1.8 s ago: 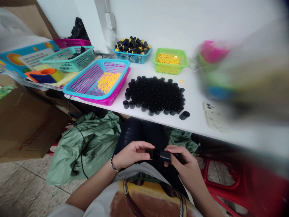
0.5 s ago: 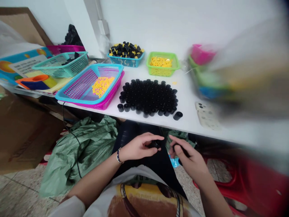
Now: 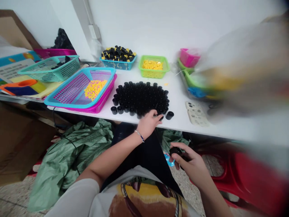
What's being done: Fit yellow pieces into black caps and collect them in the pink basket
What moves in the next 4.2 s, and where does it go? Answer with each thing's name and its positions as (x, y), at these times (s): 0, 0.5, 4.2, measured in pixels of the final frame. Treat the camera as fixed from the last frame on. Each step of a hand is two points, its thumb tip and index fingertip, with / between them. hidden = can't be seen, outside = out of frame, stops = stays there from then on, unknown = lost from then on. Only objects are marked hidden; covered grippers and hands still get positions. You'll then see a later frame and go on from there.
black cap: (176, 152) (169, 153) (117, 82)
black cap: (185, 158) (178, 165) (170, 84)
left hand: (161, 123)/(163, 115) (138, 149)/(139, 138) (123, 94)/(127, 73)
right hand: (172, 154)/(171, 144) (169, 151)/(164, 145) (167, 94)/(173, 72)

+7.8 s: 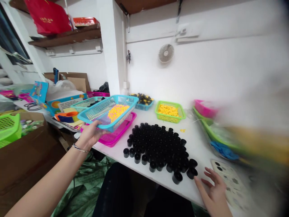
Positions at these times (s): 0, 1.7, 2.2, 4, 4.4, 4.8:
right hand: (195, 178)/(206, 168) outside/(138, 191) outside/(190, 213) (127, 149)/(125, 152) (123, 148)/(126, 150) (127, 150)/(124, 149)

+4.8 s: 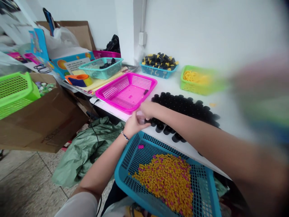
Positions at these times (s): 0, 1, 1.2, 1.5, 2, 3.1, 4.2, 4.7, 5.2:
black cap: (148, 121) (146, 119) (145, 118) (143, 116) (123, 90) stops
black cap: hidden hidden hidden (161, 129) (161, 129) (150, 124) (150, 124) (152, 124) (129, 102)
left hand: (150, 125)/(141, 109) (150, 123)/(150, 119) (150, 124)/(151, 119) (149, 124)/(146, 114) (136, 101)/(132, 89) (151, 130)/(149, 115) (150, 129)/(149, 116) (152, 129)/(154, 123) (139, 100)/(137, 92)
right hand: (148, 119)/(145, 117) (178, 195)/(171, 194) (184, 206)/(181, 212) (185, 197)/(179, 196) (178, 192)/(174, 193) (152, 121)/(150, 123) (151, 111)/(150, 113) (177, 186)/(174, 184) unknown

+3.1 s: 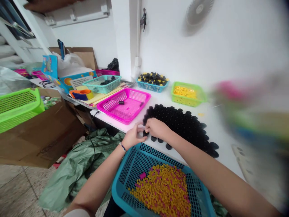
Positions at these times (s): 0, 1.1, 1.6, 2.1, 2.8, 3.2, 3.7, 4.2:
black cap: (145, 133) (144, 133) (146, 132) (128, 113) (115, 108) stops
black cap: hidden hidden (155, 137) (155, 137) (144, 133) stops
left hand: (146, 139)/(144, 124) (146, 137)/(144, 126) (147, 138)/(148, 132) (135, 112)/(133, 105) (145, 137)/(143, 124) (145, 139)/(142, 126) (145, 138)/(141, 127) (146, 138)/(137, 128)
right hand: (146, 130)/(145, 132) (145, 121)/(144, 122) (171, 192)/(168, 192) unknown

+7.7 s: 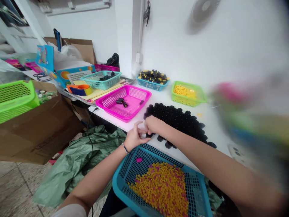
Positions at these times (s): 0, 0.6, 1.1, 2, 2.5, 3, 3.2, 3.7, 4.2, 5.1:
black cap: (149, 134) (149, 134) (148, 134) (148, 134) (148, 133) (122, 99) (127, 95) stops
black cap: hidden hidden hidden hidden hidden (151, 116) (151, 116) (148, 117) (148, 132) (148, 132)
left hand: (149, 139)/(142, 122) (149, 139)/(142, 123) (149, 139)/(142, 127) (149, 139)/(144, 128) (150, 139)/(151, 134) (135, 104)/(132, 95) (150, 124)/(153, 119) (148, 120)/(150, 114) (148, 139)/(146, 123) (147, 138)/(144, 122)
right hand: (143, 133)/(145, 131) (146, 134)/(146, 135) (150, 136)/(148, 135) (147, 132)/(145, 131) (169, 179)/(165, 185) (167, 202)/(168, 203) unknown

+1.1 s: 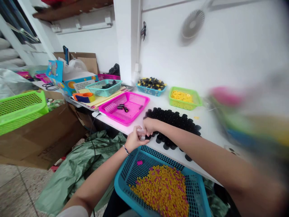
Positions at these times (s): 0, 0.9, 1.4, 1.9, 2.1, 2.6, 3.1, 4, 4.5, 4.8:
black cap: (148, 137) (148, 137) (148, 137) (123, 105) (127, 101) stops
black cap: hidden hidden hidden (148, 119) (148, 119) (146, 120) (146, 134) stops
left hand: (148, 141)/(141, 130) (148, 141)/(143, 131) (149, 141)/(149, 136) (134, 109)/(131, 101) (148, 127)/(150, 122) (147, 124)/(148, 118) (147, 141)/(144, 126) (146, 140)/(143, 126) (146, 140)/(143, 125) (147, 139)/(148, 134)
right hand: (148, 138)/(147, 136) (146, 134)/(144, 134) (164, 174)/(161, 179) (167, 204)/(169, 205) unknown

